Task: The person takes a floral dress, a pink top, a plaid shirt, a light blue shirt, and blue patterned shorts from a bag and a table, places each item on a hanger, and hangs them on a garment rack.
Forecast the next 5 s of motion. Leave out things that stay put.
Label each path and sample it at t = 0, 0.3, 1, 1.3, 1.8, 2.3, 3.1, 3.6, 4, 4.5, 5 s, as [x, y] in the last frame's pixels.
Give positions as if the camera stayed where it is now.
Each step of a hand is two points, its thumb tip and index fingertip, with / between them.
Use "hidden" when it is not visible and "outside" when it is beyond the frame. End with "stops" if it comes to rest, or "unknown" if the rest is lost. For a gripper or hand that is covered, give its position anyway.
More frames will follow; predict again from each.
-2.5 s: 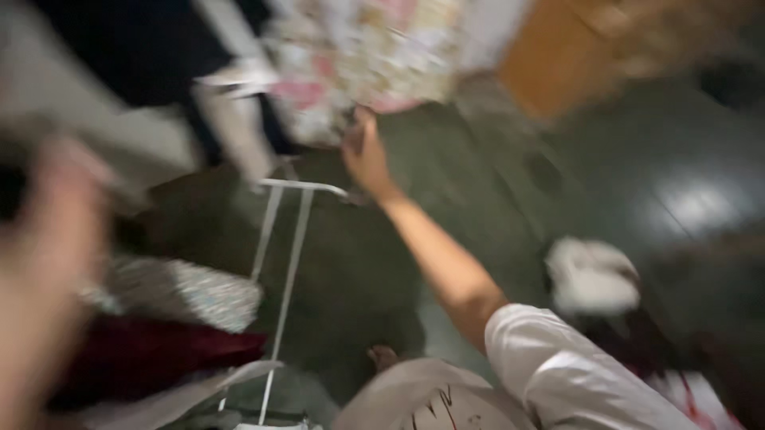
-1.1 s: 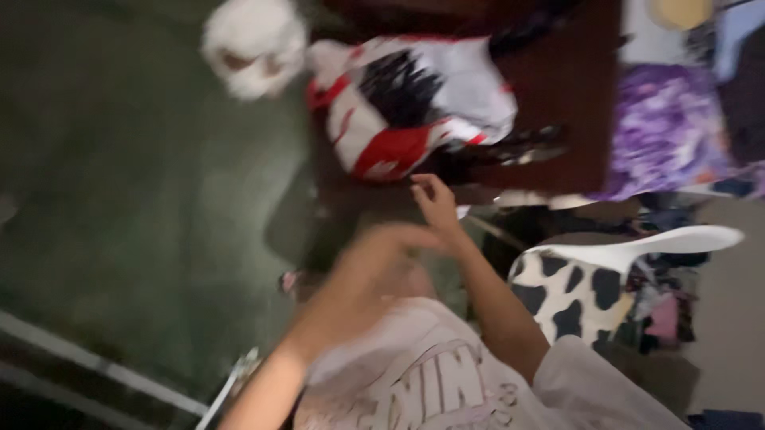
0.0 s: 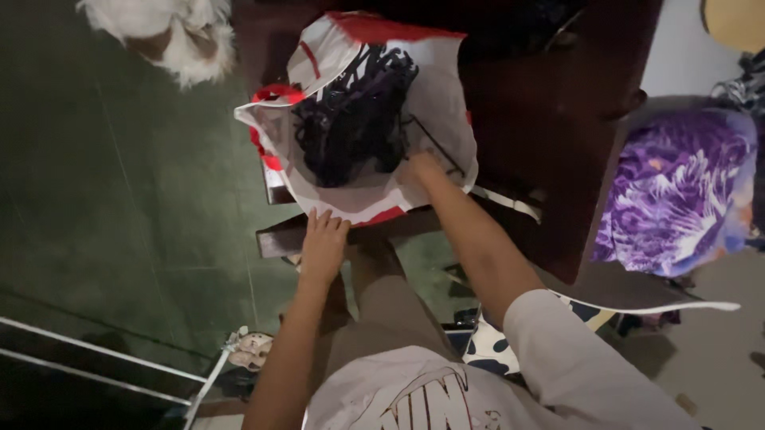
pink knit top: hidden hidden hidden hidden outside outside [733, 170] [346, 369] [230, 387] [260, 384] [301, 310]
black plastic hanger: [428, 143] [410, 158] [449, 160] [485, 208] [741, 110] outside [728, 120] [494, 209] [257, 181] [261, 217] [292, 231]
left hand: [342, 233]/[345, 221] [349, 231]/[349, 219] [376, 221]/[362, 173] [415, 204]/[440, 154] [607, 159]/[633, 128] [648, 128]/[665, 102] [576, 125]/[586, 118] [359, 295]/[363, 279] [122, 400]/[131, 377] [211, 338]/[195, 324] [280, 230]/[293, 212]
right hand: [402, 172]/[411, 150] [427, 181]/[432, 177] [499, 213]/[495, 205] [518, 259]/[526, 256] [725, 181]/[725, 199] outside [588, 205]/[581, 189] [392, 275]/[360, 234] [294, 254]/[305, 243] [261, 272]/[251, 262] [296, 266]/[295, 257]

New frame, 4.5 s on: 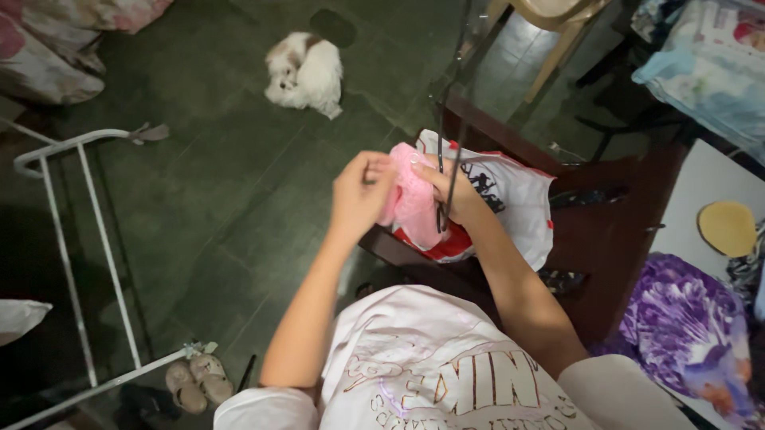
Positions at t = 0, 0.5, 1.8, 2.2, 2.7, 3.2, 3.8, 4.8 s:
pink knit top: [410, 197] [416, 213] [371, 128] [373, 159] [368, 160] [381, 190] [379, 166] [380, 203]
black plastic hanger: [452, 137] [436, 174] [414, 169] [397, 165] [417, 167] [427, 184] [385, 130] [401, 184]
left hand: [390, 166]/[383, 158] [413, 182]/[420, 184] [385, 150]/[392, 131] [340, 138]/[342, 101] [408, 178]/[415, 144] [404, 176]/[367, 167] [353, 137]/[314, 142] [360, 189]/[352, 175]
right hand: [420, 170]/[409, 168] [421, 196]/[418, 196] [445, 189]/[449, 188] [435, 181]/[434, 181] [423, 184]/[421, 169] [443, 184]/[418, 183] [481, 169]/[484, 168] [410, 170]/[418, 171]

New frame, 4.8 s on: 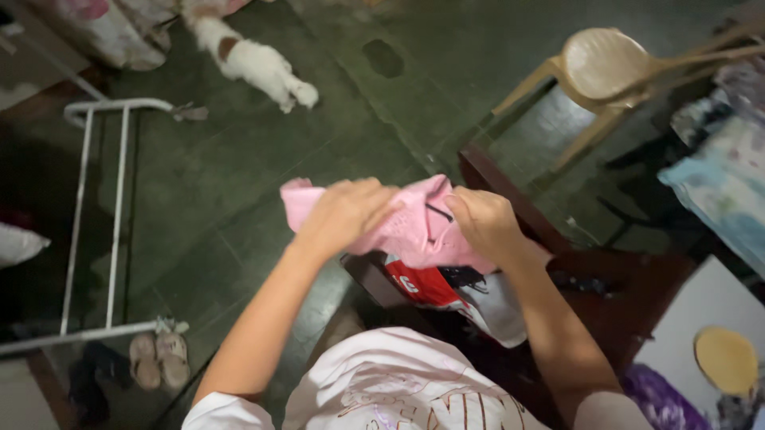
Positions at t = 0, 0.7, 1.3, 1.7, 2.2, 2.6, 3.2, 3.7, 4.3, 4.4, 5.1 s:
pink knit top: [409, 223] [223, 226] outside outside outside outside hidden hidden hidden hidden hidden
black plastic hanger: [433, 210] [191, 186] outside hidden hidden hidden hidden hidden hidden hidden hidden
left hand: [393, 205]/[389, 191] [109, 228]/[104, 224] outside outside outside outside [304, 222]/[305, 220] [426, 260]/[424, 258] [458, 266]/[459, 259] [454, 264]/[454, 258] [453, 274]/[454, 269]
right hand: [444, 200]/[451, 203] [274, 190]/[283, 186] outside outside unknown

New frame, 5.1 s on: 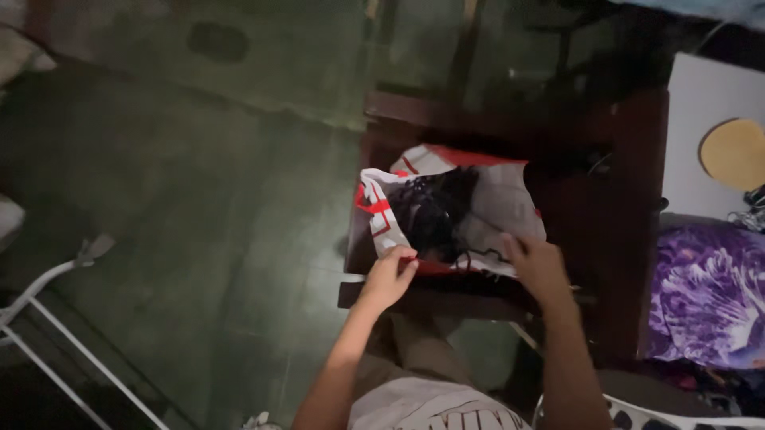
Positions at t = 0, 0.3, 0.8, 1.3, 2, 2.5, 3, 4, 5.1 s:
black plastic hanger: [478, 239] [455, 201] [447, 221] [567, 263] outside outside [740, 292] [469, 340] [332, 352]
dark plaid shirt: hidden hidden hidden outside outside outside outside [461, 319] [322, 388]
left hand: [414, 260]/[412, 252] [416, 252]/[412, 234] [422, 261]/[436, 244] [579, 303]/[579, 290] [754, 299]/[735, 280] [723, 275]/[691, 261] [679, 274]/[652, 264] [422, 341]/[384, 292] [283, 363]/[264, 348]
right hand: [506, 237]/[514, 236] [517, 256]/[497, 262] [492, 293]/[516, 270] [586, 300]/[610, 265] outside outside outside [443, 285]/[415, 304] [386, 350]/[394, 333]

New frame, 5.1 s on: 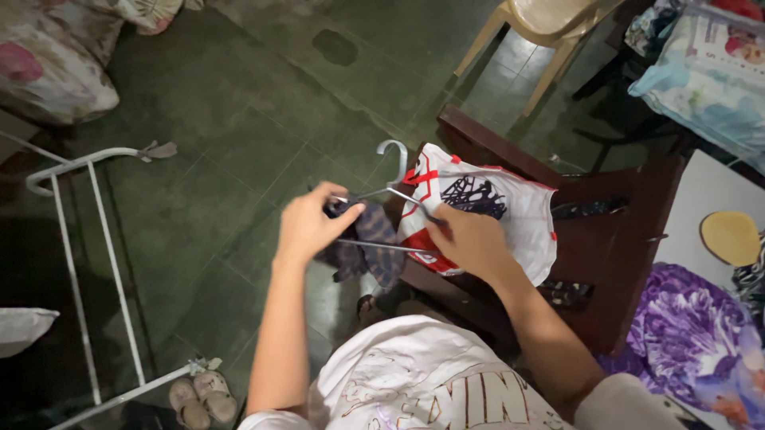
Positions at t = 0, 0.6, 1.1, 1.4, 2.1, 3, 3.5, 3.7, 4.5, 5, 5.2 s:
black plastic hanger: [388, 215] [395, 146] [441, 115] [461, 108] [469, 123] [426, 149] [399, 144] [407, 147] [398, 147] [370, 153] [384, 154]
dark plaid shirt: [365, 245] [337, 231] [380, 224] [383, 192] [377, 209] [377, 208] [354, 224] [352, 227] [353, 228] [378, 222] [398, 217]
left hand: [351, 206]/[339, 193] [345, 188]/[344, 177] [345, 191]/[342, 176] [333, 159]/[321, 146] [298, 164]/[320, 147] [393, 166]/[406, 137] [364, 146]/[339, 154] [372, 147]/[348, 155] [357, 143]/[339, 147] [324, 155]/[301, 171] [335, 157]/[308, 175]
right hand: [431, 227]/[440, 221] [383, 216]/[388, 198] [415, 158]/[414, 163] [438, 125]/[438, 131] [452, 143]/[452, 145] [443, 169]/[455, 173] [407, 227]/[410, 202] [368, 233]/[372, 193] [378, 226]/[374, 224] [462, 198]/[469, 201] [504, 176]/[500, 185]

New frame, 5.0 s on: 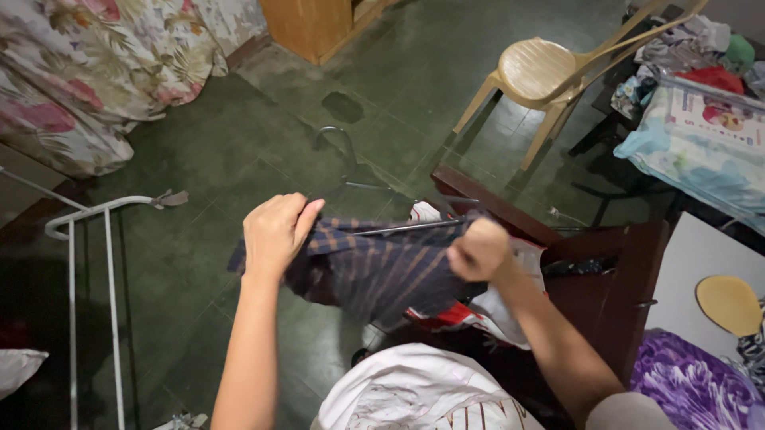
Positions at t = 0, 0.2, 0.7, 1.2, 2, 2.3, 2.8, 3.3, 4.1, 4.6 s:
black plastic hanger: [365, 201] [377, 201] [395, 211] [372, 204] [304, 208] [268, 234] [239, 235] [151, 250] outside hidden
dark plaid shirt: [371, 265] [389, 261] [390, 264] [369, 265] [322, 273] [299, 284] [267, 286] [175, 315] outside outside
left hand: [321, 201]/[300, 215] [331, 204]/[306, 219] [351, 221]/[322, 231] [334, 212]/[310, 218] [230, 245]/[208, 262] [200, 276]/[181, 297] [165, 284]/[149, 304] [62, 319]/[49, 340] unknown
right hand: [452, 244]/[459, 247] [489, 224]/[487, 233] [487, 222]/[499, 236] [442, 214]/[453, 213] [404, 185]/[405, 185] [384, 196]/[378, 193] [342, 203]/[333, 191] [228, 221]/[225, 217] outside outside

